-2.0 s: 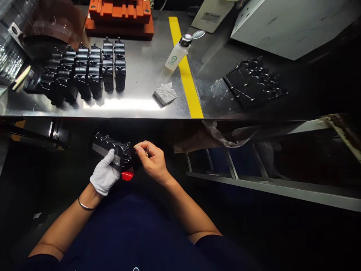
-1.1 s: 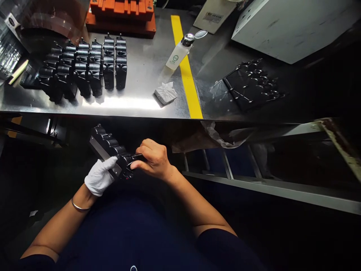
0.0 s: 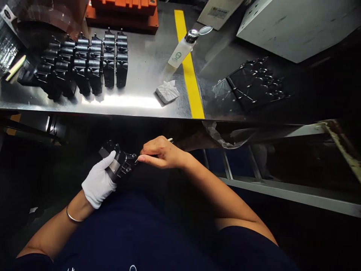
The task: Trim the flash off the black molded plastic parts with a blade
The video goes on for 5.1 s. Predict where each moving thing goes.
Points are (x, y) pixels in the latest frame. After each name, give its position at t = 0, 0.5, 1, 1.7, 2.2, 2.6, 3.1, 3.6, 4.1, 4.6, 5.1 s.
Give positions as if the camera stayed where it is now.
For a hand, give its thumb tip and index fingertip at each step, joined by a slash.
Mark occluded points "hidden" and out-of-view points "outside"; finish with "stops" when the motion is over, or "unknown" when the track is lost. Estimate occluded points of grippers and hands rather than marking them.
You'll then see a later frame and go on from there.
black molded plastic housing: (117, 160) (107, 148) (108, 149) (110, 152) (109, 153) (109, 153) (111, 154) (109, 153) (106, 156) (89, 148) (92, 149)
slim trimming knife: (153, 151) (135, 143) (133, 146) (138, 153) (137, 155) (137, 156) (139, 156) (139, 154) (134, 156) (129, 158) (142, 155)
left hand: (115, 154)/(121, 150) (104, 149)/(109, 137) (106, 148)/(111, 137) (107, 148)/(111, 138) (108, 151)/(115, 141) (109, 151)/(117, 143) (111, 152)/(118, 143) (113, 153)/(115, 141) (108, 158)/(106, 149) (109, 157)/(98, 140) (111, 156)/(105, 146)
right hand: (139, 160)/(146, 164) (134, 142)/(127, 147) (132, 147)/(126, 148) (136, 154)/(129, 152) (135, 156)/(128, 154) (135, 156)/(129, 156) (138, 157)/(131, 157) (137, 153)/(131, 150) (144, 139)/(137, 141) (130, 159)/(124, 163) (133, 150)/(130, 148)

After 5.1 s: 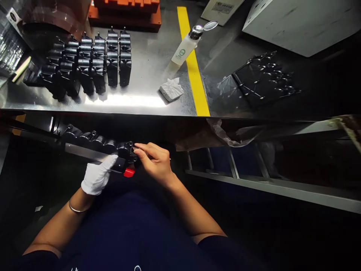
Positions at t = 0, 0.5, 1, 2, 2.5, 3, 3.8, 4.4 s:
black molded plastic housing: (98, 148) (100, 147) (108, 150) (115, 152) (128, 154) (124, 173) (122, 177) (123, 173)
slim trimming knife: (148, 154) (155, 157) (159, 164) (157, 166) (150, 159) (136, 158) (138, 168) (139, 157)
left hand: (116, 154)/(109, 145) (120, 152)/(117, 148) (121, 153)/(122, 150) (119, 152)/(124, 151) (123, 155)/(122, 154) (126, 159)/(125, 163) (125, 160)/(124, 165) (123, 157)/(123, 161)
right hand: (138, 148)/(135, 146) (138, 151)/(135, 154) (140, 178)/(148, 180) (142, 179)/(145, 175) (132, 163)/(133, 146) (138, 159)/(127, 153) (139, 168)/(128, 161) (140, 156)/(139, 165)

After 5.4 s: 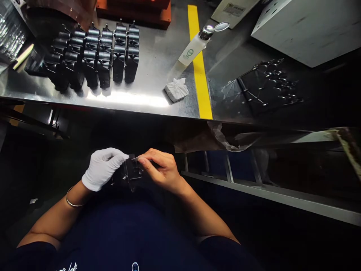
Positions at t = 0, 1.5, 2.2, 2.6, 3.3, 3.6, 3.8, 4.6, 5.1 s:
black molded plastic housing: (126, 172) (125, 174) (127, 170) (127, 163) (121, 165) (121, 165) (121, 165) (126, 160) (128, 155)
slim trimming knife: (141, 160) hidden (156, 163) (148, 161) (159, 154) (159, 153) (158, 155) (144, 162) hidden
left hand: (126, 156)/(126, 159) (129, 159)/(126, 164) (127, 154)/(125, 159) (126, 146)/(122, 154) (123, 137)/(123, 151) (123, 138)/(122, 152) (123, 139)/(122, 152) (124, 142)/(121, 151) (122, 133)/(119, 144)
right hand: (141, 159)/(137, 165) (151, 170)/(153, 180) (135, 181)/(150, 175) (136, 170)/(148, 168) (142, 149)/(141, 153) (142, 148)/(142, 152) (141, 151)/(140, 155) (143, 164)/(144, 175) (131, 178)/(142, 172)

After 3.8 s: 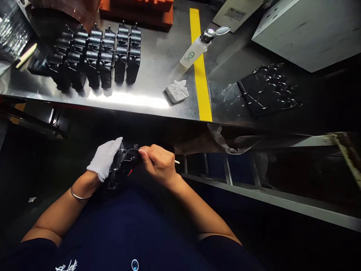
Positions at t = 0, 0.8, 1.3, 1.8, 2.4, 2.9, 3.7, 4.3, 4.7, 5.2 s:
black molded plastic housing: (121, 165) (126, 160) (128, 154) (158, 62) (146, 54) stops
black molded plastic housing: (269, 87) (269, 87) (269, 87) (269, 87) (294, 79) (151, 112) (133, 127) (133, 126) (131, 125) (129, 125)
slim trimming knife: (158, 155) (143, 162) hidden hidden (314, 92) (197, 139) (175, 112) (164, 97) (168, 112) (161, 116)
folded white wiping cloth: (177, 92) (177, 92) (177, 92) (177, 92) (177, 92) (177, 92) (163, 95) (151, 97) (145, 102) (136, 107)
left hand: (123, 139)/(122, 152) (124, 142)/(121, 151) (122, 133)/(119, 143) (115, 130)/(115, 128) (116, 137)/(114, 138) (156, 108)/(161, 108) (124, 114)/(139, 122) (126, 114)/(138, 121) (124, 113)/(138, 119) (119, 113)/(135, 117)
right hand: (141, 151)/(140, 155) (142, 164)/(144, 175) (130, 177)/(142, 172) (158, 64)/(164, 66) (304, 72)/(301, 80) (172, 136)/(169, 125) unknown

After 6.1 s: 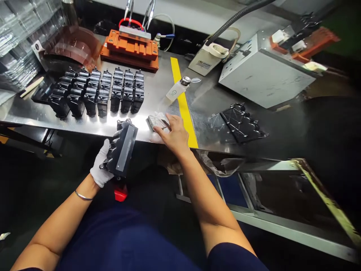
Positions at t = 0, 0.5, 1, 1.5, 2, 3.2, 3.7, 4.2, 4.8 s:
black molded plastic housing: (121, 149) (127, 153) (127, 152) (126, 153) (128, 152) (127, 152) (126, 151) (131, 188) (102, 168)
slim trimming knife: (166, 124) (160, 140) (160, 138) (161, 140) (163, 146) (161, 156) (157, 160) (157, 172) (144, 192)
left hand: (110, 139)/(126, 144) (127, 153)/(124, 140) (127, 153)/(124, 139) (126, 153)/(123, 140) (126, 153)/(124, 140) (125, 153)/(123, 140) (124, 153)/(124, 139) (110, 182)/(114, 163) (111, 172)/(108, 164)
right hand: (158, 126)/(163, 117) (147, 133)/(147, 136) (142, 130)/(144, 136) (144, 134)/(147, 139) (144, 143)/(147, 148) (145, 147)/(146, 152) (141, 152)/(141, 157) (143, 174)/(148, 180) (144, 171)/(138, 169)

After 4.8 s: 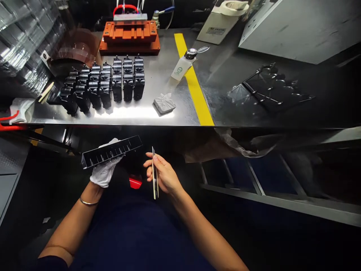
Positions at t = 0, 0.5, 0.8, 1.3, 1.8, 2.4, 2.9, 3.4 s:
black molded plastic housing: (112, 153) (115, 159) (117, 164) (112, 155) (98, 140) (96, 151) (93, 145) (112, 146)
slim trimming knife: (155, 173) (134, 169) (141, 163) (160, 159) (139, 155) (140, 156) (144, 164) (146, 172)
right hand: (152, 153)/(147, 153) (131, 167)/(130, 167) (136, 161)/(135, 163) (141, 160)/(143, 145) (137, 155)/(134, 152) (138, 156)/(137, 156) (139, 164)/(134, 160) (141, 171)/(137, 169)

